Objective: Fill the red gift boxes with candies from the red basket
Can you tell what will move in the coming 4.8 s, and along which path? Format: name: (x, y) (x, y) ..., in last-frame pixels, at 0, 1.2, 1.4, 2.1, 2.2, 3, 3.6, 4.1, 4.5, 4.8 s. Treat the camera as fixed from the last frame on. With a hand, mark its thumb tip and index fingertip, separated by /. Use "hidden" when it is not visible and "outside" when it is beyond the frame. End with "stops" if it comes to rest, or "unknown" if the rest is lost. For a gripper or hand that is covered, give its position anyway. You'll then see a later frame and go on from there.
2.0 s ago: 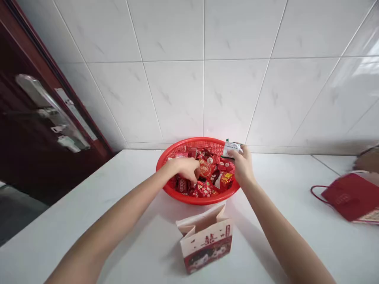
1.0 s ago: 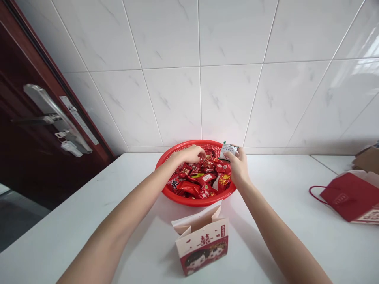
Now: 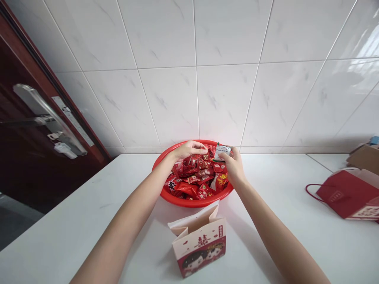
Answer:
white-green packet bunched with red candies: (223, 152) (223, 149) (223, 149) (217, 153) (217, 153) (223, 151) (223, 151) (224, 152) (222, 151) (214, 154)
left hand: (209, 156)/(207, 155) (193, 174)/(197, 169) (190, 174)/(194, 169) (206, 149)/(206, 141) (206, 150)/(206, 142) (186, 163)/(192, 163) (189, 172)/(192, 167) (192, 164)/(191, 164) (203, 145)/(206, 143) (196, 159)/(195, 151)
right hand: (219, 153)/(224, 151) (216, 152)/(224, 149) (216, 151)/(223, 150) (210, 156)/(215, 149) (210, 156)/(214, 150) (216, 152)/(223, 149) (216, 152)/(223, 150) (216, 152)/(223, 150) (214, 152)/(217, 148) (206, 157)/(208, 152)

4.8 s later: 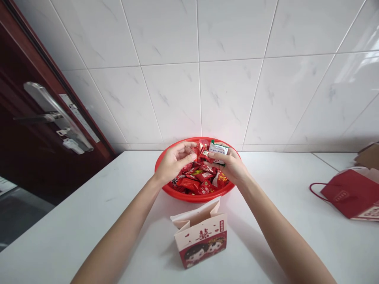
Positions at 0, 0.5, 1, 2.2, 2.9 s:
cream and red gift box with cartoon couple: (201, 235) (201, 235) (199, 243) (198, 248) (198, 239)
white-green packet bunched with red candies: (216, 151) (240, 154) (211, 197) (194, 215) hidden
left hand: (198, 155)/(197, 148) (187, 222)/(186, 233) (196, 234)/(200, 226) (202, 234)/(203, 219) (188, 216)/(198, 221)
right hand: (208, 154)/(210, 149) (227, 171)/(233, 149) (211, 211)/(195, 201) (200, 229)/(184, 232) (197, 218)/(195, 227)

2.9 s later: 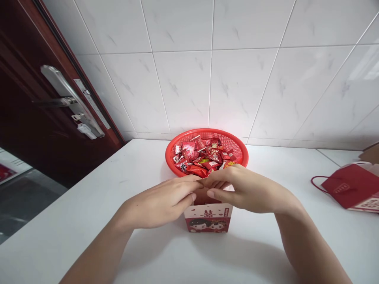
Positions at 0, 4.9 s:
cream and red gift box with cartoon couple: (208, 213) (346, 187)
right hand: (209, 194)/(206, 202) (262, 267)/(248, 257)

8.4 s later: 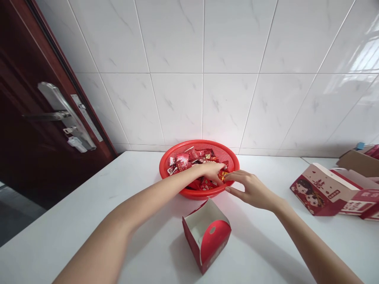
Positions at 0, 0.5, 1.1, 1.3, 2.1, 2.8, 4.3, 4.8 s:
bunch of red wrapped candies: hidden hidden hidden hidden (207, 152) (218, 155) (218, 154) (221, 152)
red and yellow candy packet: (223, 174) (205, 152) stops
left hand: (221, 188)/(223, 174) (200, 157)/(205, 149) (214, 183)/(221, 178) (209, 173)/(217, 171) (204, 157)/(210, 150) (214, 159)/(217, 155) (219, 151)/(214, 155) (200, 169)/(201, 166)
right hand: (225, 186)/(223, 186) (228, 189)/(223, 185) (230, 190)/(222, 182) (230, 189)/(223, 182) (231, 188)/(222, 182) (218, 160)/(220, 151) (214, 156)/(216, 156) (218, 154)/(218, 154)

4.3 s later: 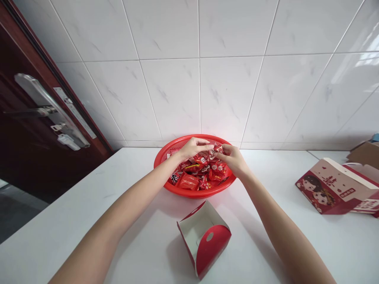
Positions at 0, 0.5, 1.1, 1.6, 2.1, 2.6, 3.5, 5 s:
left hand: (218, 147)/(213, 151) (198, 166)/(199, 163) (186, 142)/(184, 147) (181, 144)/(182, 147) (192, 151)/(198, 151) (196, 168)/(199, 167) (204, 153)/(205, 141) (190, 158)/(193, 156)

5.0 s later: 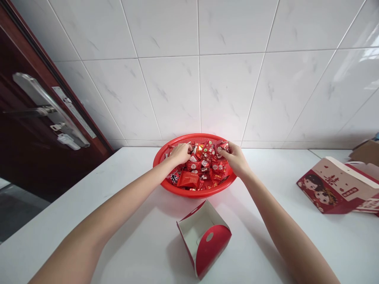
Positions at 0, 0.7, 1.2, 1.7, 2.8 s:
left hand: (190, 158)/(193, 155) (193, 152)/(196, 156) (190, 148)/(187, 152) (193, 152)/(192, 157) (195, 153)/(189, 145)

